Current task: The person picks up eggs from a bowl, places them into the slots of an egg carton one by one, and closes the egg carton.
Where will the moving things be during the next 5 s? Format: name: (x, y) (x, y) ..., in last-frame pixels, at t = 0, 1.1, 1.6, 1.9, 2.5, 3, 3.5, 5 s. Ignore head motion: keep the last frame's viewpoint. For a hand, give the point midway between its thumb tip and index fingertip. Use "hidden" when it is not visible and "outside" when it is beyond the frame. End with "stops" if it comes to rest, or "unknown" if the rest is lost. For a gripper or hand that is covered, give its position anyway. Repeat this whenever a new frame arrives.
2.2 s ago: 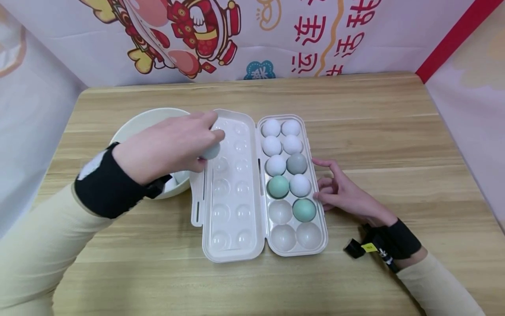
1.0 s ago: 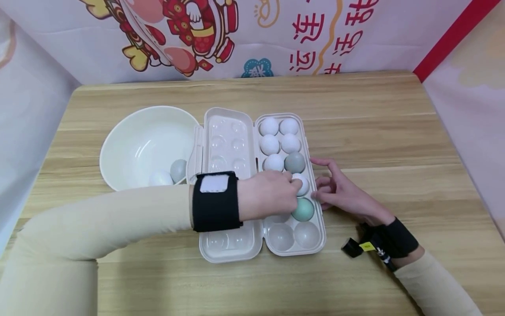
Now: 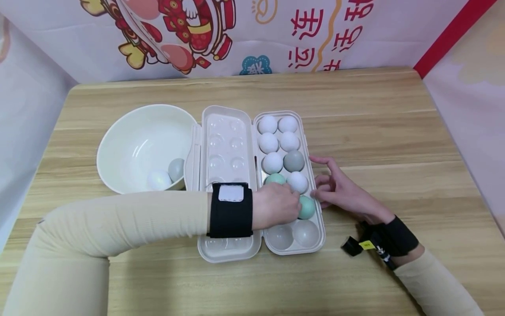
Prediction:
left hand: (283, 208) (285, 208) (284, 204) (280, 196) (235, 156) (193, 140) (178, 146) (172, 167)

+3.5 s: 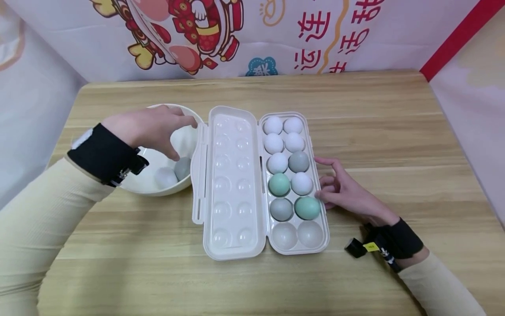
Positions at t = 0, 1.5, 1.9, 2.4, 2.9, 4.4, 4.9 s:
gray egg: (183, 169) (185, 165) (184, 164) (183, 163) (180, 158) (174, 136) (177, 129)
left hand: (186, 145) (179, 166) (181, 165) (181, 165) (179, 160) (175, 142) (179, 135)

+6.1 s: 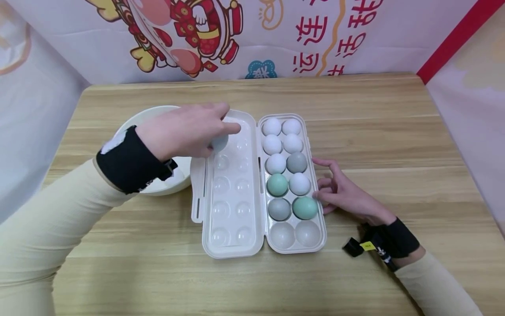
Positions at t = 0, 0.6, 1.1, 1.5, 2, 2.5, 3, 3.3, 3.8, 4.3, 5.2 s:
gray egg: (218, 140) (230, 149) (241, 154) (253, 163) (271, 174) hidden hidden hidden hidden hidden (311, 233)
left hand: (221, 147) (233, 152) (244, 156) (255, 163) (271, 171) (291, 193) (309, 223) (317, 236) (320, 236) (322, 236) (305, 216)

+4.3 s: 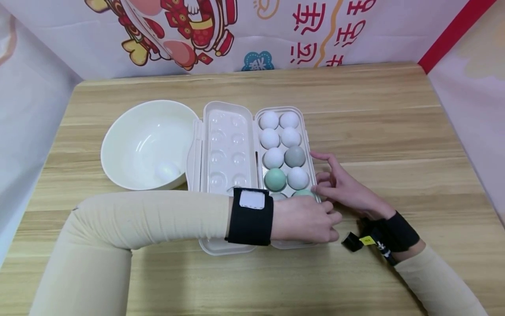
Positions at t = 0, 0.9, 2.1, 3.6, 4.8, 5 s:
left hand: (320, 232) (303, 212) (313, 243) (320, 236) (314, 232) (314, 231)

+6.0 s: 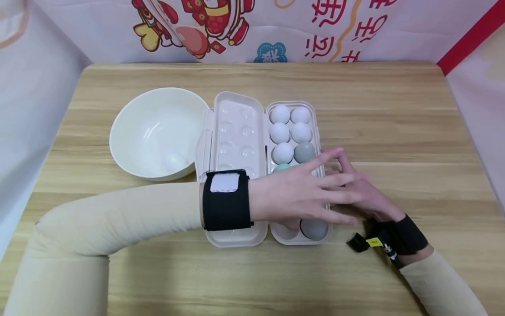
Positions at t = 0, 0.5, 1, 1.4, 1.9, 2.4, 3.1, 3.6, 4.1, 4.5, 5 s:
left hand: (322, 226) (309, 213) (295, 195) (279, 173) (254, 151) (223, 137) (185, 137) (178, 157) (173, 166) stops

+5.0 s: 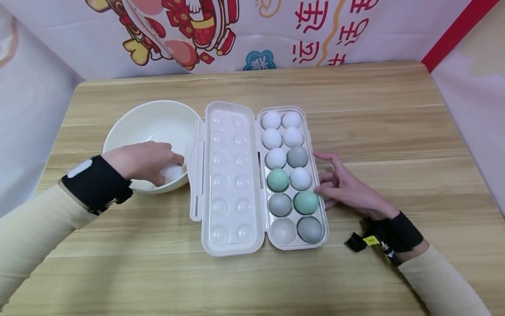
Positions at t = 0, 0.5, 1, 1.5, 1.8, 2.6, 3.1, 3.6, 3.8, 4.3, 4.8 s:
white egg: (171, 172) (167, 167) (162, 149) (169, 148) (193, 159) hidden hidden hidden hidden hidden hidden
left hand: (167, 175) (164, 168) (156, 154) (165, 156) (187, 160) (255, 199) (277, 223) (295, 242) (297, 244) (293, 239) (291, 236)

